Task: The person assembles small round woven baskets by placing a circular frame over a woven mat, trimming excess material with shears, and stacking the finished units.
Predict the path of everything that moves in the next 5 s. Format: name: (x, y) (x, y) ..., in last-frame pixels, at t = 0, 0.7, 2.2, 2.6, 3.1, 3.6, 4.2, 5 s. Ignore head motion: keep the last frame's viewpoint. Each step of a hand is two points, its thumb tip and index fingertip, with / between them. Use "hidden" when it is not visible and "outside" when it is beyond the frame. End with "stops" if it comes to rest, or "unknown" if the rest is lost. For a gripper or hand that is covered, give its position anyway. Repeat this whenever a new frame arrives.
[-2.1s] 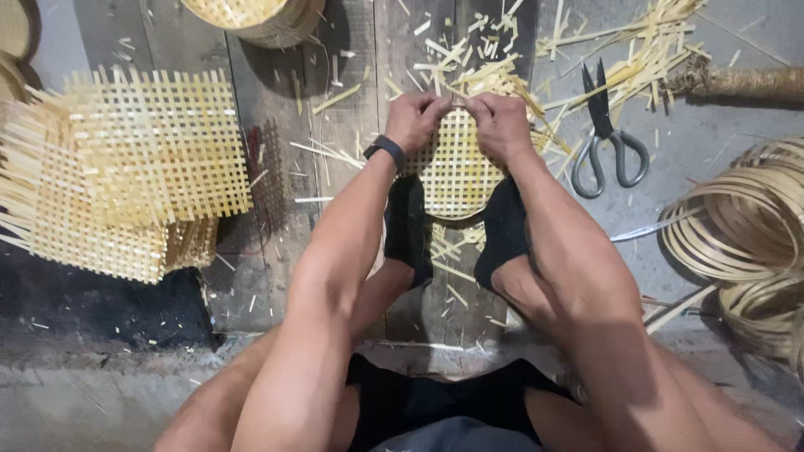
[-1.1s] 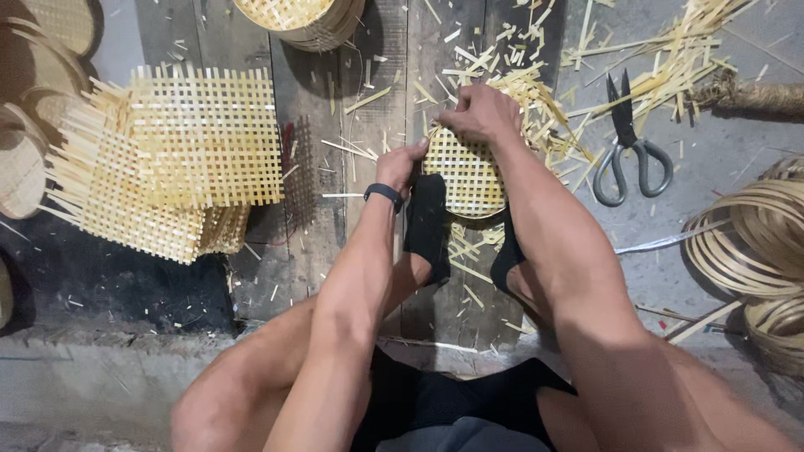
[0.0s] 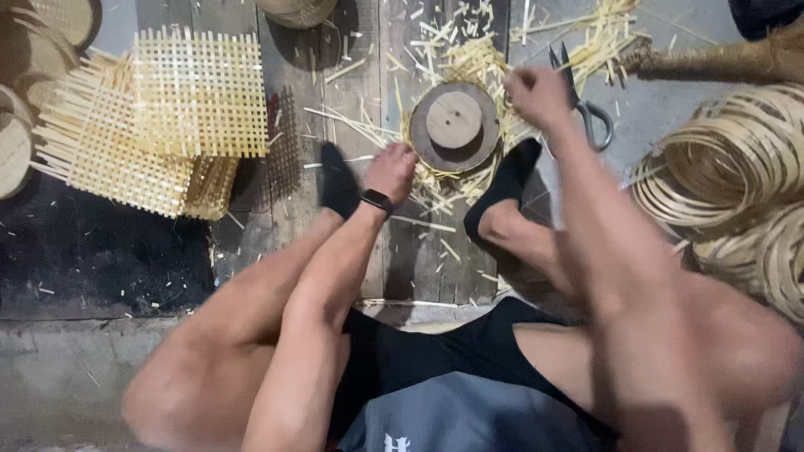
large metal shears: (574, 103) (574, 103) (553, 169) (521, 148) (527, 135) (546, 129) (516, 134) (529, 137)
round wooden mold: (455, 126) (448, 137) (458, 140) (459, 143) (461, 144) (460, 146) (461, 155) (455, 156)
small round woven basket: (455, 133) (448, 142) (458, 143) (458, 146) (461, 147) (460, 149) (461, 156) (455, 158)
left hand: (410, 171)/(413, 163) (370, 153)/(366, 150) (483, 163)/(454, 110) (479, 164)/(460, 110) (477, 172)/(469, 111) (475, 176)/(473, 118) (478, 182)/(471, 125) (475, 187)/(466, 127)
right hand: (505, 85)/(514, 79) (438, 155)/(431, 110) (547, 191)/(563, 185) (525, 174)/(545, 163) (538, 154)/(553, 143) (548, 152)/(567, 136) (530, 153)/(549, 139) (540, 157)/(555, 144)

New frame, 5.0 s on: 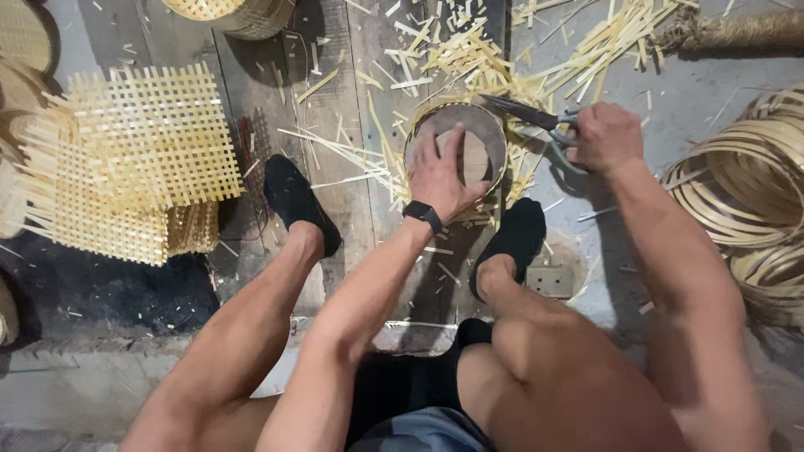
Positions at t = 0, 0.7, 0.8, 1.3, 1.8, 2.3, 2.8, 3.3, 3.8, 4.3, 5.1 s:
large metal shears: (548, 123) (514, 118) (515, 119) (515, 122) (517, 122) (510, 121) (512, 125) (508, 126) (514, 131) (589, 98) (586, 97)
round wooden mold: (457, 152) (456, 153) (453, 154) (450, 157) (450, 158) (449, 160) (449, 161) (449, 166) (450, 169) (456, 173) (477, 175)
small round woven basket: (457, 153) (456, 154) (453, 155) (450, 158) (450, 159) (449, 161) (449, 162) (449, 167) (450, 170) (456, 174) (477, 176)
left hand: (479, 191)/(465, 124) (474, 189)/(463, 125) (470, 191)/(464, 129) (456, 202)/(468, 137) (462, 197)/(464, 130) (449, 200)/(470, 138) (467, 189)/(450, 128) (462, 201)/(466, 136) (463, 205)/(474, 143) (472, 206)/(460, 138) (470, 156)/(469, 127)
right hand: (565, 140)/(584, 124) (536, 138)/(557, 116) (543, 135)/(559, 118) (546, 136)/(559, 119) (543, 134)/(560, 121) (538, 138)/(553, 119) (538, 141)/(555, 125) (530, 144)/(550, 120) (534, 144)/(552, 123) (581, 136)/(627, 106) (510, 155)/(517, 142)

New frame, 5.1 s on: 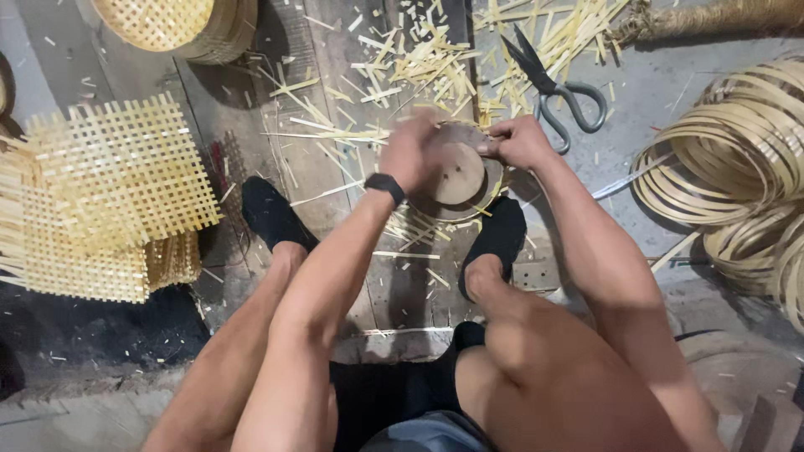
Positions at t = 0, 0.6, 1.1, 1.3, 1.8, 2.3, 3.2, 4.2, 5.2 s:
round wooden mold: (452, 172) (447, 174) (451, 175) (451, 172) (449, 151) (445, 160) (536, 143) (522, 154) (469, 146)
small round woven basket: (452, 173) (448, 175) (451, 176) (450, 174) (449, 155) (436, 162) (401, 159) (198, 7) (172, 0)
left hand: (443, 155)/(439, 126) (423, 135)/(418, 127) (406, 167)/(399, 176) (407, 177)/(401, 187) (427, 193)/(426, 198) (407, 187)/(400, 188) (355, 137)/(352, 137) (207, 37)/(210, 20) (332, 93)/(335, 90)
right hand: (483, 150)/(489, 136) (479, 150)/(483, 137) (491, 179)/(497, 179) (492, 180)/(495, 179) (485, 180)/(484, 186) (465, 188)/(505, 137) (554, 148)/(542, 142) (539, 153)/(533, 150) (505, 134)/(474, 123)

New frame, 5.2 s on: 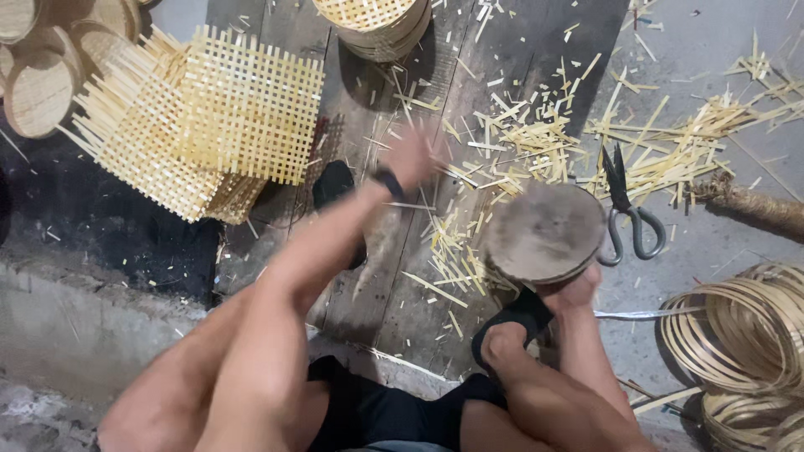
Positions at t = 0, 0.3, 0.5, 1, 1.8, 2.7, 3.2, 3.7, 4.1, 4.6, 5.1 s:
round wooden mold: (545, 234) (491, 213) (481, 213) (483, 205) hidden hidden hidden hidden hidden hidden hidden
square woven bamboo mat: (247, 105) (247, 105) (247, 105) (305, 104) (494, 225) (529, 240) stops
thin bamboo hoop: hidden hidden hidden hidden hidden hidden (746, 361) (663, 338) (603, 353) (562, 329) (558, 250)
left hand: (437, 133)/(438, 130) (451, 191)/(448, 184) (362, 165)/(342, 169) (322, 172)/(322, 168) (434, 214)/(427, 209) (413, 206)/(396, 190) (406, 206)/(394, 192) (571, 244)/(577, 226) (583, 219)/(570, 261) (525, 183)/(548, 227) (490, 155)/(495, 182)
right hand: (586, 239)/(556, 216) (531, 226)/(511, 216) (513, 234)/(502, 235) (534, 233)/(520, 234) (517, 244)/(524, 244) (736, 367)/(770, 381) (777, 396)/(792, 390) (733, 306)/(735, 296) (590, 292)/(613, 281) (531, 264)/(546, 260) (704, 217)/(650, 214)

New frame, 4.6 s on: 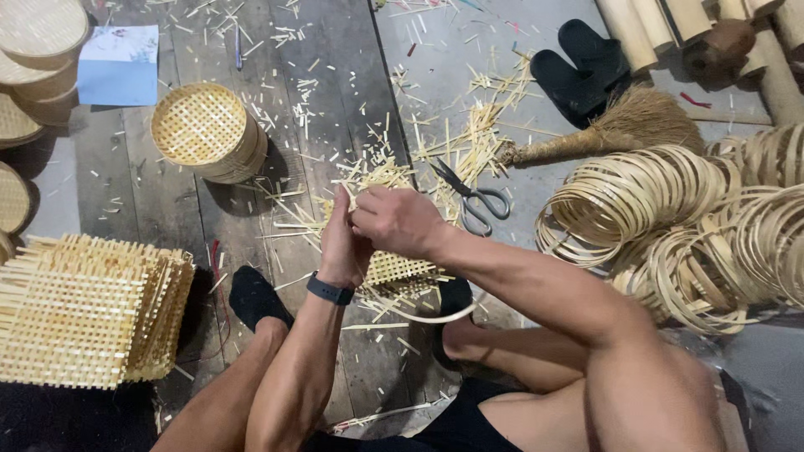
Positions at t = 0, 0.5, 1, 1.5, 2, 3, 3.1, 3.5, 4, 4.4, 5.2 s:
thin bamboo hoop: (418, 261) (390, 220) (378, 204) (382, 208) (387, 225) (404, 189) (401, 191) (384, 230) (390, 238) (388, 238) (390, 246)
left hand: (339, 189)/(370, 207) (315, 189)/(326, 202) (310, 187)/(317, 207) (315, 191)/(321, 212) (333, 201)/(336, 219) (340, 216)/(360, 234) (337, 217)/(360, 230) (336, 227)/(333, 222) (349, 247)/(345, 242) (348, 249)/(344, 245) (351, 256)/(349, 258)
right hand: (363, 226)/(368, 218) (436, 153)/(417, 169) (434, 155)/(441, 188) (433, 157)/(433, 184) (420, 170)/(431, 192) (461, 158)/(445, 173) (456, 162)/(441, 178) (424, 199)/(426, 194) (424, 225)/(427, 220) (424, 227)/(426, 224) (425, 236)/(431, 237)

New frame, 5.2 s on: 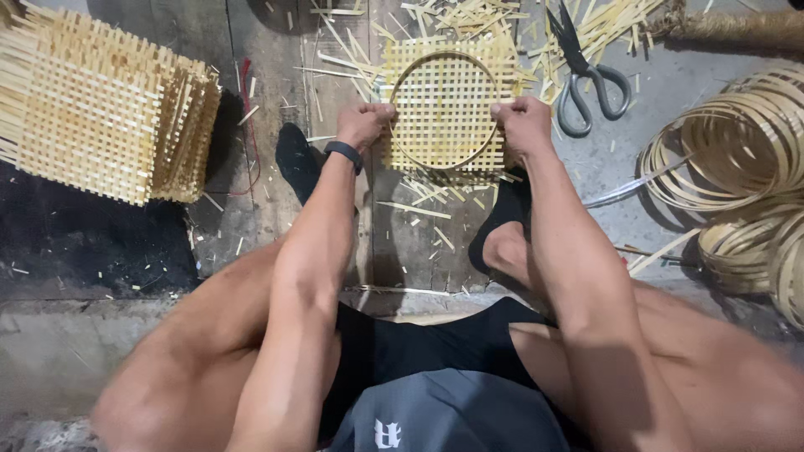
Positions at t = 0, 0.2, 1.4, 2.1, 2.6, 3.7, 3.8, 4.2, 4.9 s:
square woven bamboo mat: (448, 104) (448, 104) (448, 104) (448, 104) (448, 104) (472, 82) (471, 77) (467, 73) (462, 62)
left hand: (391, 108)/(388, 111) (391, 106)/(380, 103) (398, 111)/(395, 114) (397, 104)/(391, 110) (395, 103)/(386, 101) (448, 51)/(442, 49) (449, 49)/(443, 48) (446, 48)/(442, 45) (444, 60)/(438, 63)
right hand: (493, 108)/(501, 112) (498, 103)/(514, 93) (499, 112)/(503, 117) (498, 108)/(504, 112) (496, 108)/(519, 94) (433, 159)/(429, 174) (432, 161)/(429, 175) (425, 162)/(427, 164) (463, 50)/(457, 56)

